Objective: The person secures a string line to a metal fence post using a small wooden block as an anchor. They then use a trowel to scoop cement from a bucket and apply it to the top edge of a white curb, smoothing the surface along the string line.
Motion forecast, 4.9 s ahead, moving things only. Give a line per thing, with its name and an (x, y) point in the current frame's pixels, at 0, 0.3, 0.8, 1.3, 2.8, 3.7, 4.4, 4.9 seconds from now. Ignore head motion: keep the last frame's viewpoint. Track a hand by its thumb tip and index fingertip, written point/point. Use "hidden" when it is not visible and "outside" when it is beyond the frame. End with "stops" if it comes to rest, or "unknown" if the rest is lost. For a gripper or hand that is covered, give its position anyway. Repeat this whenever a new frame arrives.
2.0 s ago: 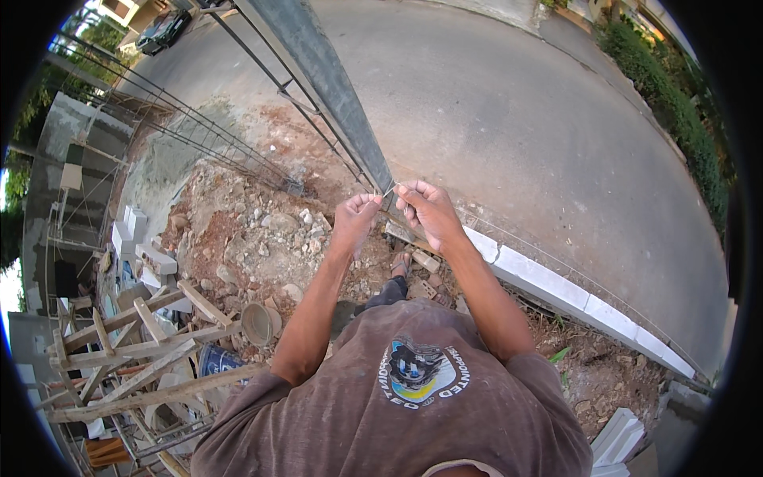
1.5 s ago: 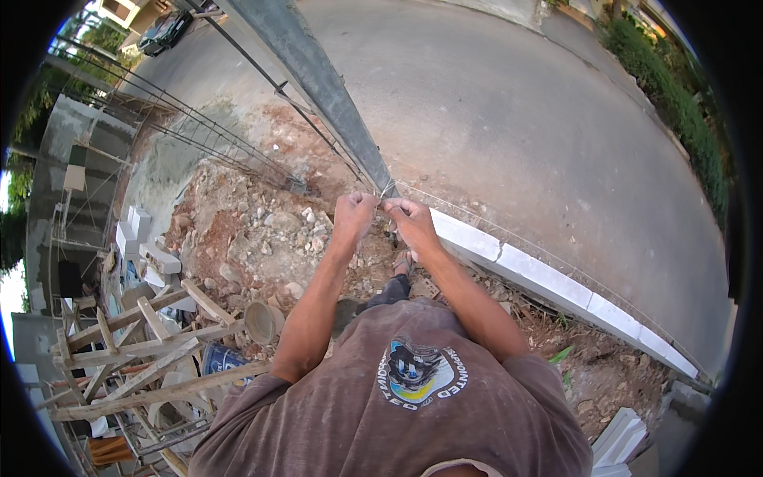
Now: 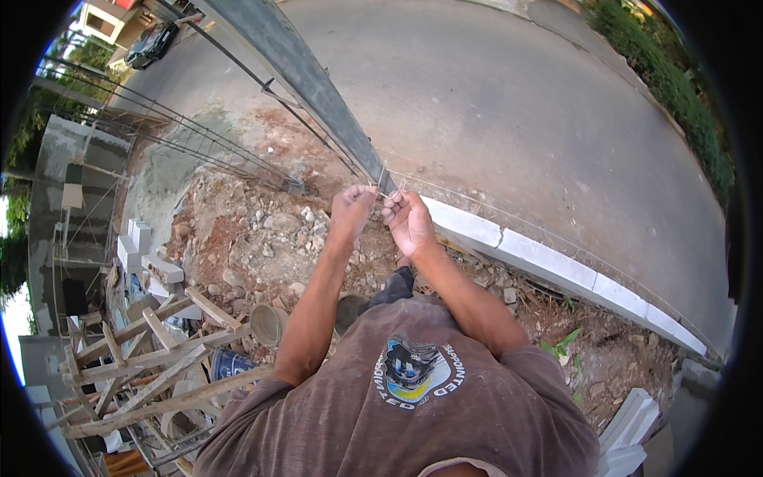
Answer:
white string line: (381, 191) (398, 201) (379, 190) (380, 192) (378, 184) (379, 190) (374, 186) (375, 185)
left hand: (374, 188)/(374, 194) (373, 191)/(374, 199) (373, 189)/(374, 196) (373, 192)/(375, 189) (368, 190)/(366, 195) (373, 192)/(373, 198) (365, 190)/(364, 195) (357, 189)/(359, 187)
right hand: (403, 190)/(398, 187) (448, 208)/(450, 200) (384, 204)/(384, 199) (385, 201)/(383, 208) (380, 188)/(380, 191) (388, 212)/(398, 198) (388, 184)/(392, 180) (392, 179)/(395, 177)

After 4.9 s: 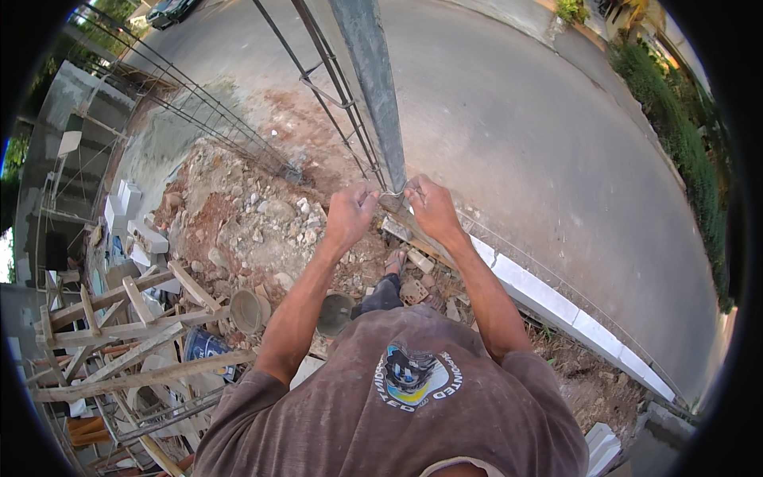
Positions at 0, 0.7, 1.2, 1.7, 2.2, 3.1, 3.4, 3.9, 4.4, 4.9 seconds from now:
white string line: (391, 194) (398, 195) (395, 200) (400, 203) (401, 201) (400, 196) (400, 196) (400, 198) (400, 194) (625, 303)
left hand: (373, 195)/(374, 194) (377, 199)/(390, 197) (387, 206)/(393, 197) (395, 205)/(395, 199) (396, 207)/(396, 199) (395, 201)/(391, 201) (395, 201)/(384, 198) (397, 202)/(385, 199) (383, 197)/(374, 207) (355, 248)/(351, 250)
right hand: (409, 192)/(412, 190) (406, 208)/(405, 202) (391, 216)/(390, 211) (403, 218)/(403, 217) (408, 206)/(409, 206) (407, 199)/(408, 199) (405, 200)/(406, 199) (409, 197)/(410, 197) (415, 188)/(412, 193) (437, 258)/(437, 259)

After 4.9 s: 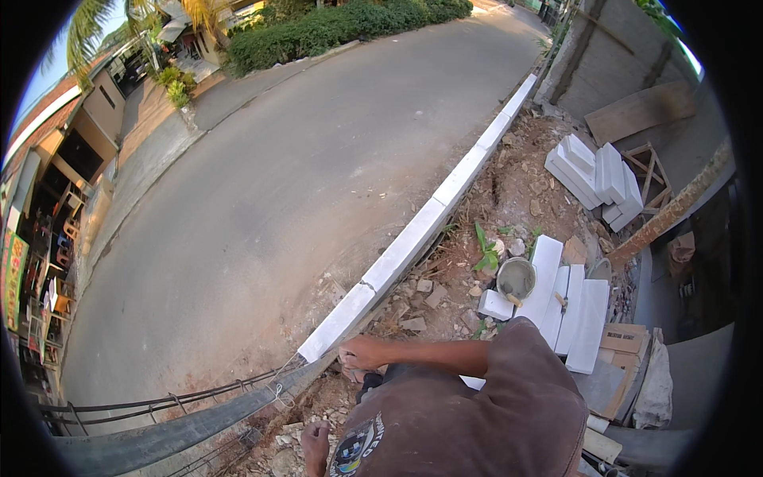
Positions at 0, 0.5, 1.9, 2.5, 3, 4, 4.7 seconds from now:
bucket of cement: (516, 279) (516, 279) (516, 279) (516, 279) (515, 279) (527, 264) (484, 231)
wooden-handled trowel: (510, 295) (510, 295) (510, 295) (510, 295) (510, 295) (520, 288) (484, 227)
left hand: (326, 423)/(328, 425) (335, 326)/(333, 316) (415, 295)/(407, 290) (425, 278)/(416, 278) (437, 290)/(426, 291) (521, 274)/(511, 271) (478, 231)/(475, 234)
right hand: (348, 359)/(349, 357) (411, 342)/(410, 342) (493, 377)/(489, 376) (520, 333)/(519, 332) (516, 283)/(523, 277) (551, 308)/(544, 308) (538, 340)/(538, 342)

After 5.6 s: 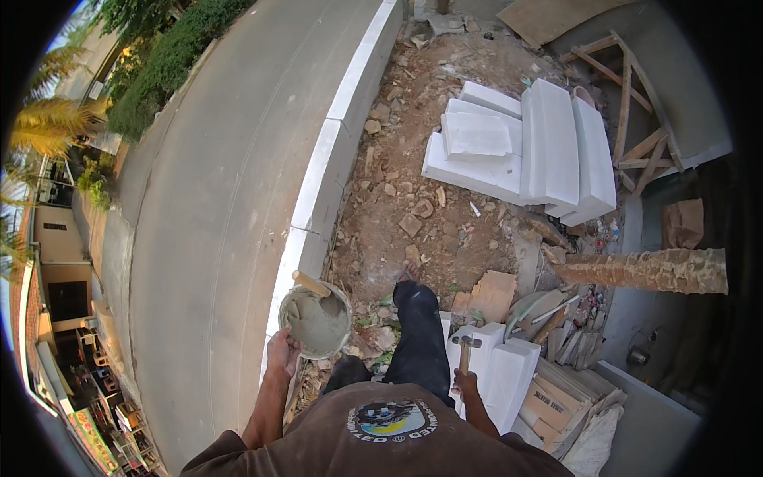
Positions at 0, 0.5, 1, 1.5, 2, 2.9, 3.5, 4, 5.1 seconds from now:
bucket of cement: (315, 320) (311, 216) (310, 126) (345, 5) outside outside (476, 29) stops
wooden-handled trowel: (321, 295) (322, 173) (327, 98) outside outside outside (488, 31) stops
wooden-handled hammer: (465, 354) (485, 297) hidden hidden hidden (474, 54) (507, 68) hidden (506, 62)
small black tape measure with strap: hidden hidden hidden (489, 35) (489, 35) (489, 35) (489, 35) (487, 34) (581, 103)
left hand: (288, 326)/(289, 332) (268, 215)/(273, 226) (288, 114)/(294, 120) outside outside outside (473, 20)/(471, 23) (430, 24)/(427, 27) (413, 23)/(409, 26)
right hand: (453, 369)/(454, 373) (481, 315)/(480, 319) (462, 289)/(470, 293) (448, 190)/(453, 200) (444, 124)/(447, 131) (472, 66)/(468, 67) (509, 78)/(511, 83) (487, 45)/(492, 42) (581, 110)/(586, 117)

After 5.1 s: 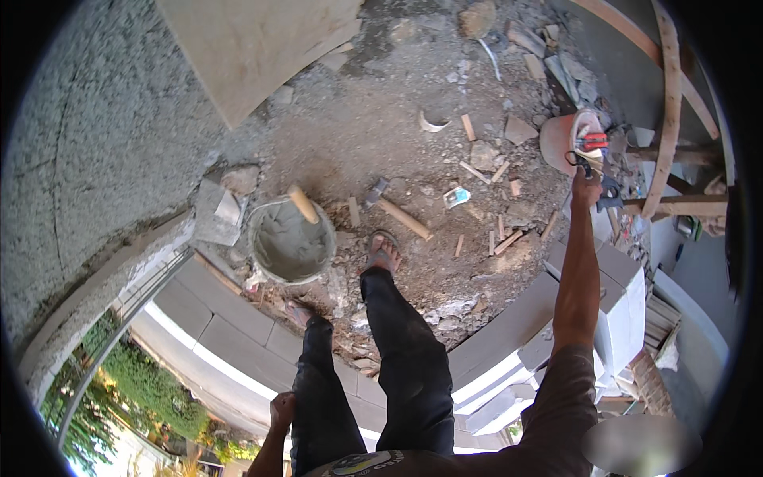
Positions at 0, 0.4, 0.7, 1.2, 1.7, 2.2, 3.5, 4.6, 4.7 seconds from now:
wooden-handled trowel: (305, 212) (305, 212) (327, 229) (316, 237) (317, 232) (303, 257) (167, 323) (150, 317) (150, 318)
left hand: (290, 394)/(292, 392) (322, 392)/(313, 386) (320, 400)/(310, 393) (316, 402)/(306, 393) (314, 402)/(304, 394) (315, 402)/(304, 395) (326, 398)/(311, 393) stops
right hand: (580, 167)/(592, 171) (339, 196)/(330, 173) (329, 216)/(324, 196) (338, 258)/(340, 249) (333, 239)/(339, 225) (317, 268)/(325, 258) (175, 326)/(180, 326) (156, 313)/(159, 302) (157, 315)/(160, 304)

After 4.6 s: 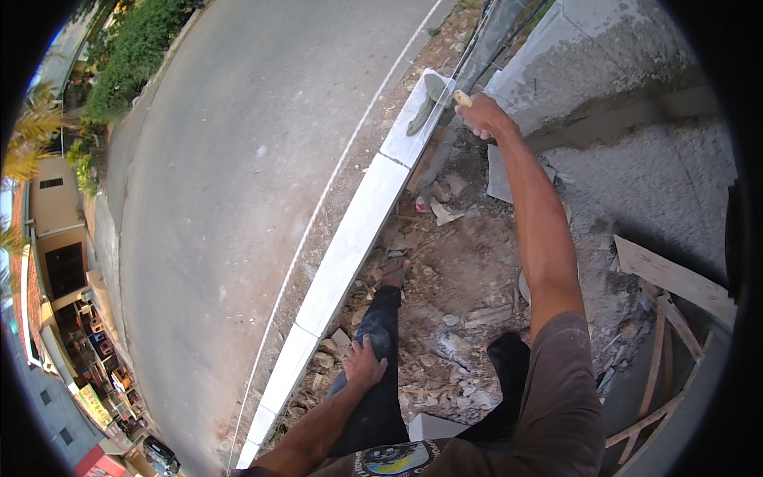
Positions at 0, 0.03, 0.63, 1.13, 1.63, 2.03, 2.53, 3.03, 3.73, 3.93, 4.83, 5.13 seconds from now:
wooden-handled trowel: (448, 94) (448, 96) (398, 189) (468, 285) (548, 296) (528, 290) (549, 298) (399, 199) (346, 290) (344, 295) (367, 246) (340, 295)
left hand: (386, 361)/(364, 336) (385, 361)/(364, 336) (383, 361)/(363, 335) (384, 348)/(378, 327) (507, 291)/(503, 281) (391, 368)/(385, 358) (369, 377)/(358, 360) (368, 382)/(359, 366) (372, 388)/(362, 371) stops
right hand: (456, 108)/(470, 116) (456, 110)/(470, 119) (411, 224)/(421, 213) (478, 322)/(487, 310) (554, 310)/(552, 307) (522, 312)/(523, 310) (529, 317)/(536, 317) (389, 229)/(391, 231) (336, 309)/(338, 311) (339, 319)/(341, 322) (394, 267)/(400, 262) (369, 317)/(373, 303)

